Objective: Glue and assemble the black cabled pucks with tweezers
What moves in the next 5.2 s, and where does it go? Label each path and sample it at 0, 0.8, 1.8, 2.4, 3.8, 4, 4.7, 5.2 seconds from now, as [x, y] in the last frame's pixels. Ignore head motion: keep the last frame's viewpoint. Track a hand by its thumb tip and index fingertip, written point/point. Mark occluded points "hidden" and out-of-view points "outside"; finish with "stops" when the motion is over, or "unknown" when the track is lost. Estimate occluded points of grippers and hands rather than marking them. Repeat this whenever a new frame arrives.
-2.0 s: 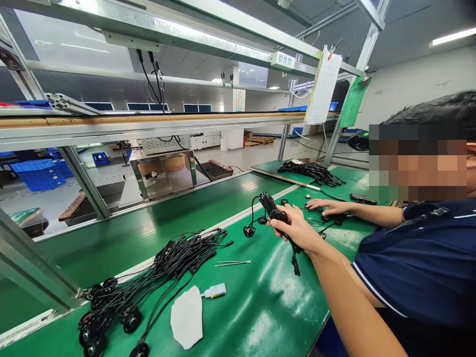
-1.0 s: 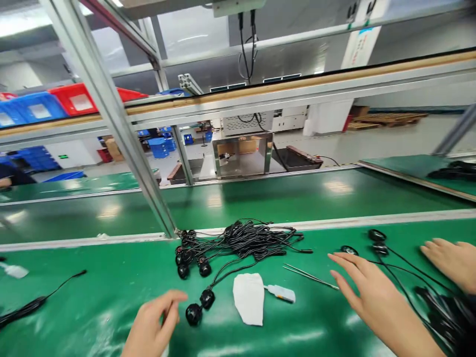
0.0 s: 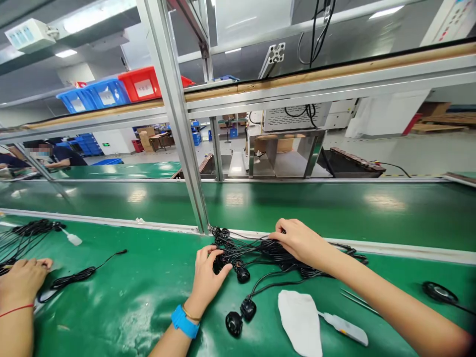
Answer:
black puck with coiled cable: [219, 263] [220, 268] [223, 270] [267, 341] [306, 339] [304, 337] [304, 337] [306, 342]
left hand: [227, 263]/[224, 254] [229, 264]/[227, 254] [229, 269]/[229, 257] outside/[274, 330] [297, 334]/[298, 317] [302, 340]/[300, 322] [292, 325]/[297, 316] [298, 327]/[306, 327]
right hand: [282, 236]/[271, 239] [268, 236]/[265, 228] [279, 244]/[278, 237] outside/[396, 347] outside/[315, 339] outside/[310, 336] [330, 356]/outside [329, 354]/outside

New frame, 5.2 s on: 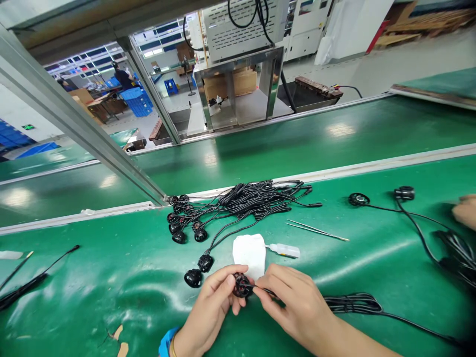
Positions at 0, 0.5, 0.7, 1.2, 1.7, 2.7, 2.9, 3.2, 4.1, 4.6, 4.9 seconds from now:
left hand: [236, 275]/[247, 268] [242, 283]/[244, 266] [245, 285]/[246, 267] [241, 280]/[245, 264] [242, 286]/[245, 272] [244, 283]/[246, 268] [245, 289]/[248, 266] [249, 290]/[249, 264] [247, 292]/[247, 265] [247, 287]/[245, 263] [248, 288]/[246, 264]
right hand: [261, 286]/[257, 290] [260, 291]/[263, 301] [259, 291]/[262, 303] [258, 290]/[261, 302] [255, 295]/[256, 305] [255, 292]/[250, 293] [257, 289]/[255, 295] [258, 288]/[256, 295] [256, 290]/[252, 296] [256, 287]/[254, 291] [256, 290]/[253, 292]

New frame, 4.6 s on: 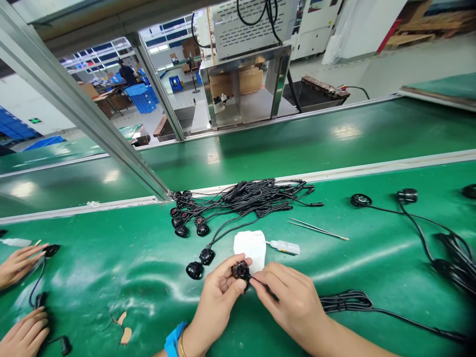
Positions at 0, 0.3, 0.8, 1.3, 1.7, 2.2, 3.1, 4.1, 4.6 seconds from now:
small glue bottle: [286, 247] [286, 247] [286, 247] [286, 247] [286, 247] [294, 230] [287, 244] [308, 270] [307, 286]
left hand: [248, 278]/[247, 256] [249, 279]/[247, 258] [249, 284]/[240, 267] [251, 285]/[246, 271] [248, 284]/[243, 262] [249, 283]/[247, 272] stops
right hand: [257, 279]/[254, 283] [257, 282]/[253, 284] [253, 286]/[249, 286] [254, 282]/[251, 284] [275, 256]/[273, 245] [282, 232]/[281, 227] [278, 247]/[276, 235] [289, 272]/[287, 266] [289, 286]/[283, 275]

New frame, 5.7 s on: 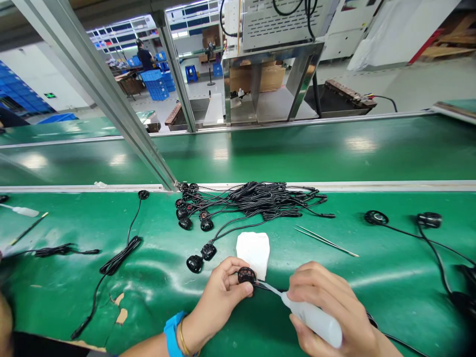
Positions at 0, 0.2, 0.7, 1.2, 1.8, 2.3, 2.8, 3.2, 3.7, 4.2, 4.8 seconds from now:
small glue bottle: [314, 318] [314, 319] [313, 325] [314, 330] [314, 333] [313, 331] [311, 330] [313, 331] [312, 331] [313, 332] [331, 305]
right hand: [299, 312]/[292, 302] [299, 312]/[290, 302] [299, 316]/[290, 307] [299, 319]/[288, 310] [299, 319]/[287, 312] [297, 318]/[287, 312] [296, 317]/[286, 307] [299, 319]/[288, 308] [298, 319]/[287, 308] [299, 319]/[288, 308] [310, 294]/[306, 285]

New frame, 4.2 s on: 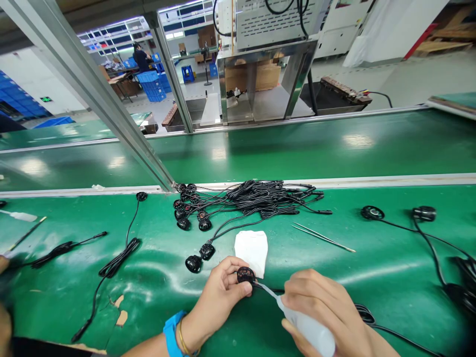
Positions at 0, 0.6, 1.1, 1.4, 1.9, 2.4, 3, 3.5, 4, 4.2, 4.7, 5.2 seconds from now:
black puck with coiled cable: [245, 276] [245, 277] [244, 282] [244, 281] [245, 276] [244, 276] [240, 278] [243, 285] [238, 273] [237, 271] [239, 279] [240, 282]
small glue bottle: [308, 327] [325, 300] [289, 248] [286, 250] stops
metal tweezers: [323, 237] [323, 237] [323, 237] [323, 237] [323, 237] [323, 237] [323, 237] [323, 237] [323, 237] [316, 237] [277, 284] [265, 293]
left hand: [256, 286]/[250, 271] [257, 286]/[250, 271] [256, 292]/[249, 275] [257, 291]/[250, 276] [254, 283]/[249, 269] [251, 279]/[250, 264] [245, 292]/[252, 279] [247, 292]/[249, 274] [247, 283]/[243, 260] [245, 282]/[243, 260] [250, 291]/[251, 270] [249, 295]/[256, 280]
right hand: [295, 315]/[284, 305] [305, 290]/[301, 282] [280, 248]/[279, 241] [280, 250]/[279, 243] [263, 286]/[260, 284] [261, 283]/[258, 288] [258, 285]/[259, 292] [262, 289]/[268, 299] [293, 254]/[293, 257] [319, 235]/[325, 240] [272, 285]/[265, 285] [264, 293]/[250, 294]

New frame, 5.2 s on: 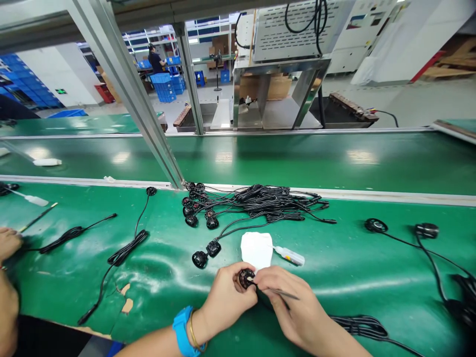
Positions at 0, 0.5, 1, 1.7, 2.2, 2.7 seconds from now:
black puck with coiled cable: [246, 279] [246, 279] [245, 280] [246, 277] [250, 269] [251, 273]
metal tweezers: [274, 289] [276, 289] [293, 281] [317, 240] [328, 243] [328, 243]
left hand: [255, 292]/[262, 279] [259, 292]/[265, 283] [256, 291]/[262, 277] [256, 288]/[257, 271] [258, 276]/[253, 258] [251, 278]/[257, 271]
right hand: [271, 289]/[259, 289] [269, 294]/[260, 292] [281, 285]/[271, 286] [324, 237]/[318, 233] [270, 278]/[265, 280] [266, 287]/[265, 291]

